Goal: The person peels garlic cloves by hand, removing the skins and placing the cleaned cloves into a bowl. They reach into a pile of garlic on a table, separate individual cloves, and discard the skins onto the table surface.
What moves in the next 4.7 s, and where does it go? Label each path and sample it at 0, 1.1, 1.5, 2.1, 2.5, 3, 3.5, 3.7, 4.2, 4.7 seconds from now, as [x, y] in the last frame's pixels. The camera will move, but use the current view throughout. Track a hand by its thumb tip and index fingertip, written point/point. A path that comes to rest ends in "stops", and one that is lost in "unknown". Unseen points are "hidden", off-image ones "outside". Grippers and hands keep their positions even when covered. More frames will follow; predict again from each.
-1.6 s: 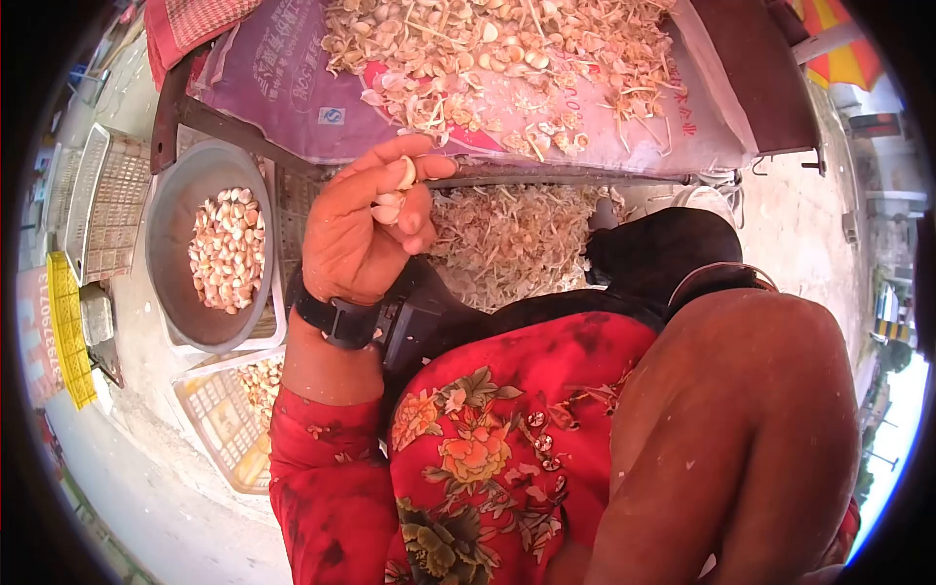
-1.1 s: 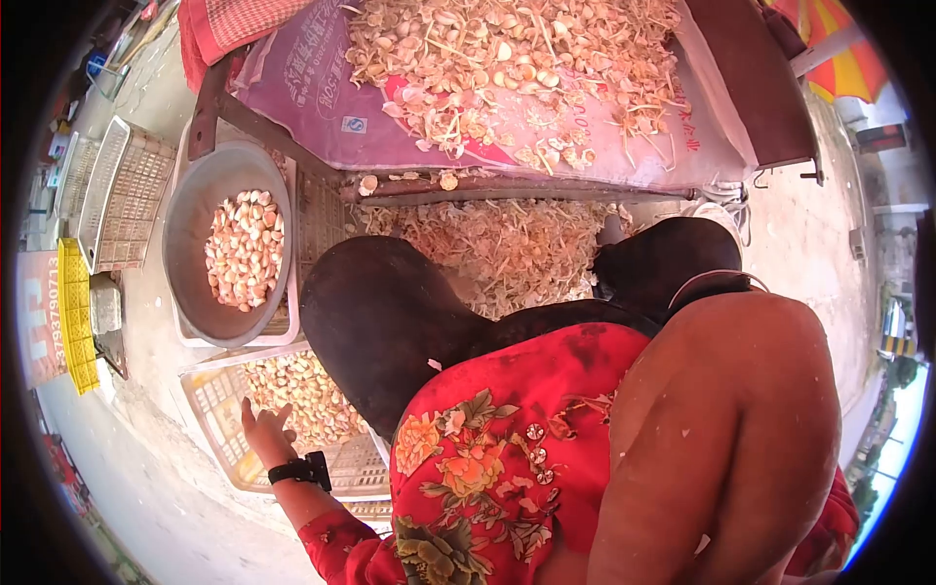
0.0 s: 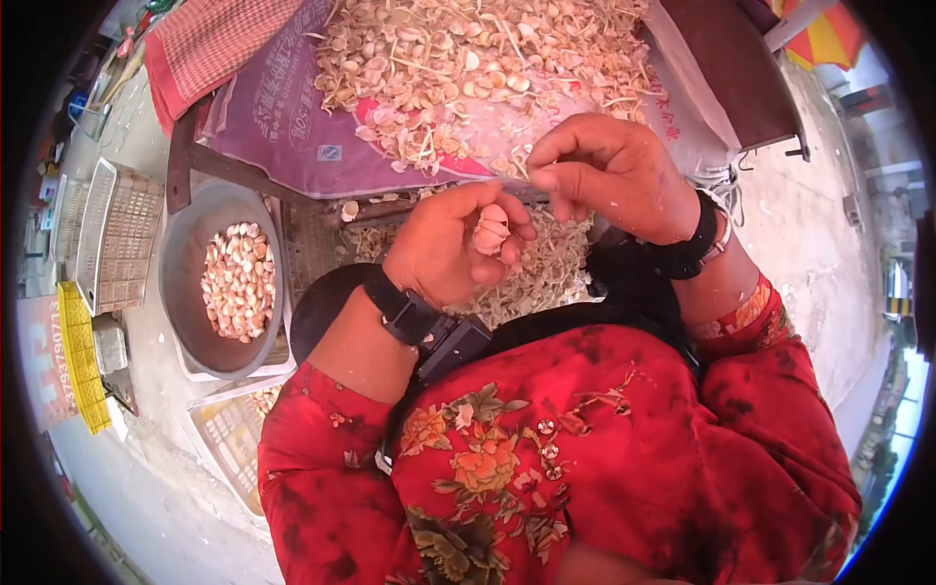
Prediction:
pinkish garlic clove bunch: [491, 230] [473, 189] [476, 180] [481, 179] [472, 175] [462, 187] [470, 188] [475, 196] [475, 208] [481, 218]
pale garlic clove: hidden [611, 230] [595, 206] [575, 178] [564, 163] [474, 159] [473, 164] [482, 174] [490, 190] hidden
tan garlic clove: hidden hidden hidden hidden hidden hidden [495, 112] [496, 138] [512, 148] [477, 193]
left hand: [485, 179]/[516, 210] [480, 153]/[497, 162] [482, 143]/[504, 152] [485, 148]/[507, 154] [461, 123]/[504, 137] [466, 145]/[492, 140] [471, 138]/[489, 148] [481, 140]/[501, 162] [499, 156]/[513, 177] [472, 150]/[509, 182]
right hand: [548, 180]/[538, 171] [653, 216]/[610, 207] [664, 293]/[627, 286] [602, 192]/[565, 172] [537, 146]/[513, 133] [505, 99]/[495, 90] [505, 104]/[495, 103] [503, 132]/[493, 128] [517, 129]/[501, 146] [518, 151]/[513, 160]

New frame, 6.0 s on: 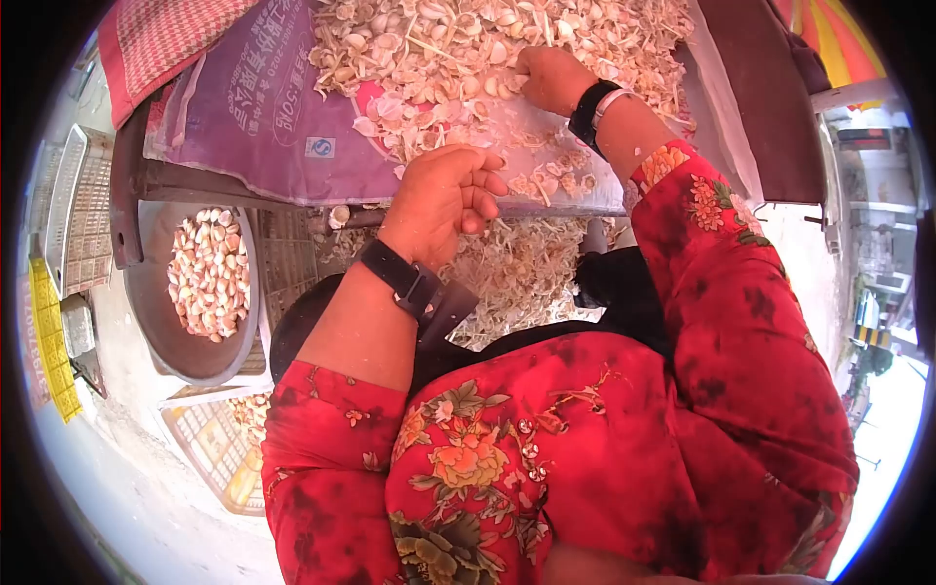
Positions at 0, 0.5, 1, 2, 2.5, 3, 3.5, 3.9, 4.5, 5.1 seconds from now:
garlic root base: hidden [536, 93] [635, 213] hidden hidden hidden hidden hidden hidden hidden
yellowish garlic clove bunch: hidden [532, 119] [626, 288] [506, 198] [481, 191] [493, 176] [478, 178] [471, 174] [470, 175] [481, 189]
left hand: [475, 153]/[493, 165] [489, 150]/[510, 167] [488, 145]/[510, 165] [489, 134]/[533, 165] [483, 151]/[506, 173] [472, 138]/[508, 159] [461, 129]/[502, 155] [443, 128]/[493, 147] [456, 123]/[494, 147] [490, 147]/[497, 155]
right hand: [529, 80]/[525, 69] [541, 111]/[531, 108] [669, 262]/[624, 232] [551, 178]/[542, 158] [503, 90]/[491, 76] [508, 150]/[499, 136] [525, 65]/[516, 60] [496, 130]/[486, 116] [499, 71]/[496, 55] [510, 149]/[497, 141]

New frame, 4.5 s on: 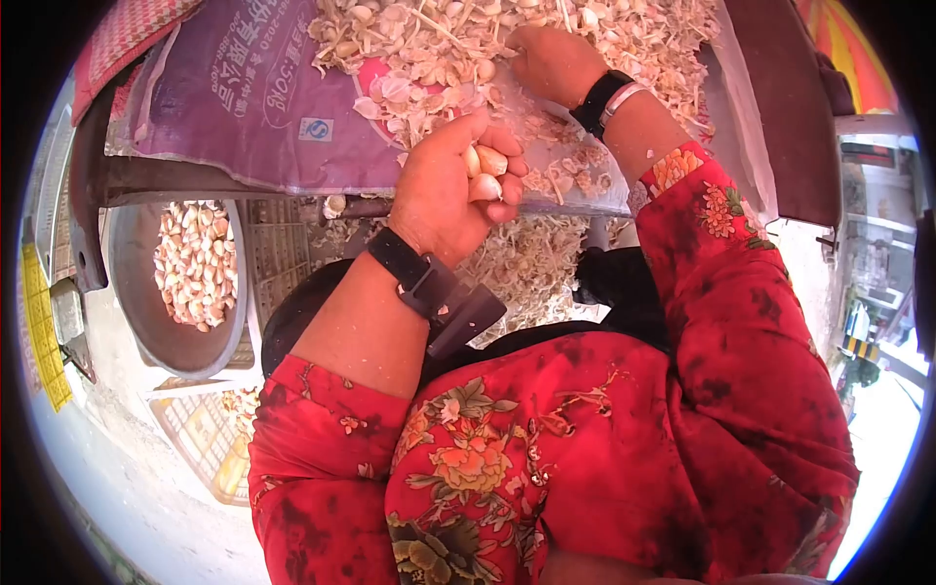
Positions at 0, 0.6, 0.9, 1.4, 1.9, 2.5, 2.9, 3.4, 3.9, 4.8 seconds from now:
yellowish garlic clove bunch: [486, 171] [496, 187] [516, 240] [615, 557] [625, 495] [528, 233] [546, 218] [535, 209] [461, 226] hidden
white garlic clove: hidden [521, 142] [571, 186] [630, 324] [675, 551] [567, 198] [576, 197] [564, 192] [483, 193] hidden
small white garlic clove: hidden hidden hidden [501, 89] [556, 129] [669, 258] [776, 499] hidden hidden hidden
small tan garlic clove: hidden hidden hidden hidden hidden hidden hidden hidden [543, 82] [506, 263]
left hand: [474, 111]/[515, 141] [510, 141]/[517, 150] [555, 173]/[582, 171] outside [641, 567]/[729, 505] [547, 166]/[575, 185] [550, 156]/[588, 184] [539, 162]/[574, 181] [458, 170]/[488, 178] [474, 311]/[476, 266]
right hand: [518, 55]/[515, 38] [531, 144]/[516, 133] [521, 72]/[512, 74] [506, 90]/[501, 79] [562, 128]/[554, 119] [754, 393]/[744, 351] [748, 409]/[746, 381] [578, 48]/[578, 41] [555, 79]/[559, 82] [531, 248]/[528, 243]

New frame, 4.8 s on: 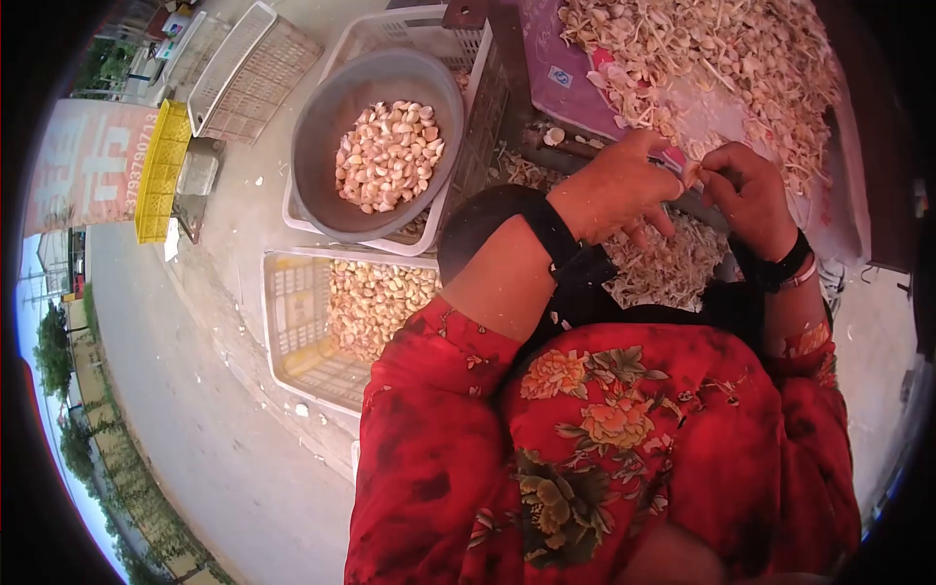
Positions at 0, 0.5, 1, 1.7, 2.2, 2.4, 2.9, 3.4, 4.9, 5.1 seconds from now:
left hand: [676, 180]/[674, 170] [703, 197]/[709, 202] [711, 168]/[715, 170] [707, 186]/[713, 193] [695, 182]/[703, 185] [693, 172]/[700, 173] [703, 163]/[705, 164] [703, 159]/[705, 159] [713, 161]/[708, 167] [708, 175]/[702, 174]
right hand: [705, 175]/[704, 171] [706, 179]/[701, 168] [713, 137]/[709, 141] [658, 99]/[654, 68] [712, 119]/[707, 112] [730, 115]/[724, 116] [740, 128]/[735, 128] [741, 150]/[736, 146] [714, 177]/[718, 173] [713, 187]/[717, 179]

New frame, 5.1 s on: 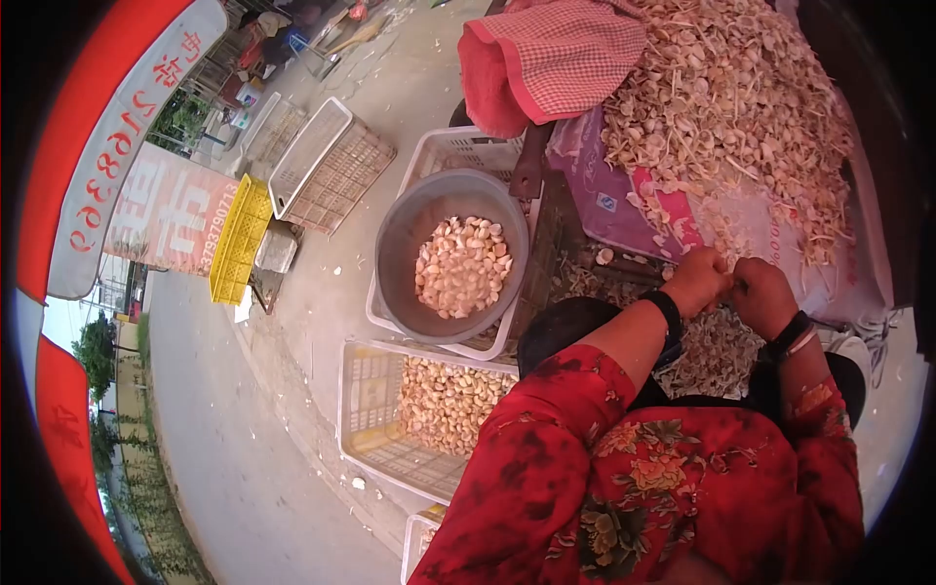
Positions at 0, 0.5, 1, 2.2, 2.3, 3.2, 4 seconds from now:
handful of small garlic cloves: hidden [802, 376] hidden [725, 302] [718, 303] [722, 282] [721, 271]
left hand: [732, 277]/[727, 276] [798, 374]/[817, 365] [768, 476]/[797, 485] [737, 280]/[741, 284] [735, 282]/[743, 280] [725, 253]/[734, 274] [730, 248]/[733, 260]
right hand: [737, 287]/[739, 279] [761, 301]/[762, 297] [789, 256]/[789, 253] [716, 195]/[715, 194] [697, 184]/[690, 179] [820, 231]/[838, 214] [767, 205]/[768, 201]

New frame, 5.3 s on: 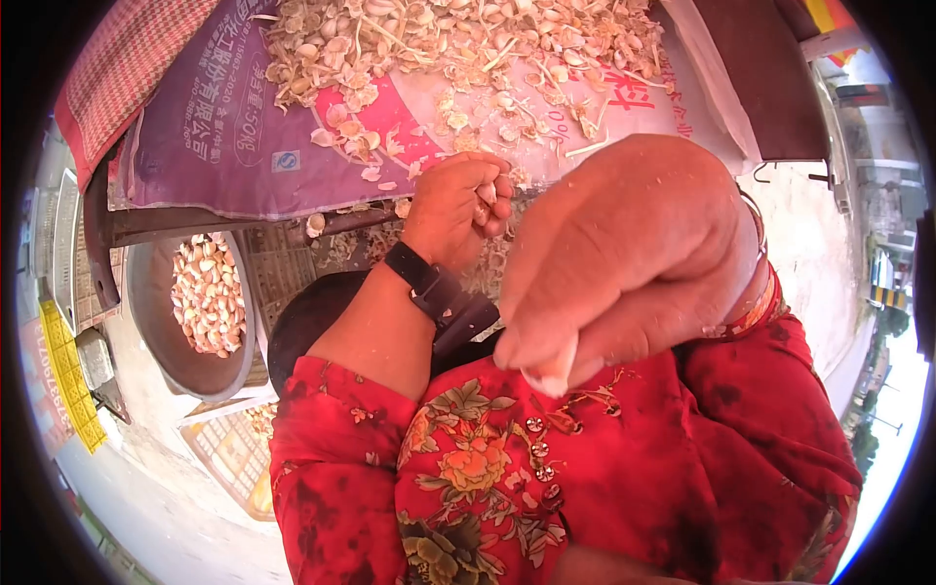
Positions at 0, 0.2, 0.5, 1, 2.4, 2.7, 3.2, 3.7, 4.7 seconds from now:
handful of small garlic cloves: [486, 197] [496, 203] [503, 206] [517, 212] [491, 194] [496, 198] [486, 194] [493, 187] [489, 198]
garlic root base with stem: hidden hidden hidden hidden [524, 114] [531, 148] [527, 176] hidden hidden
white garlic clove: hidden hidden hidden hidden hidden hidden [566, 76] [565, 68] [507, 175]
left hand: [493, 169]/[503, 168] [506, 171]/[515, 173] [515, 174]/[526, 174] [529, 181]/[541, 180] [499, 149]/[515, 146] [509, 158]/[516, 156] [498, 154]/[504, 154] [504, 148]/[511, 147] [494, 160]/[511, 163]
right hand: [562, 338]/[528, 321] [478, 328]/[443, 310] [534, 312]/[502, 291] [617, 313]/[584, 294] [546, 103]/[528, 102] [554, 140]/[539, 142] [592, 96]/[585, 92] [568, 72]/[556, 62] [532, 100]/[533, 98]

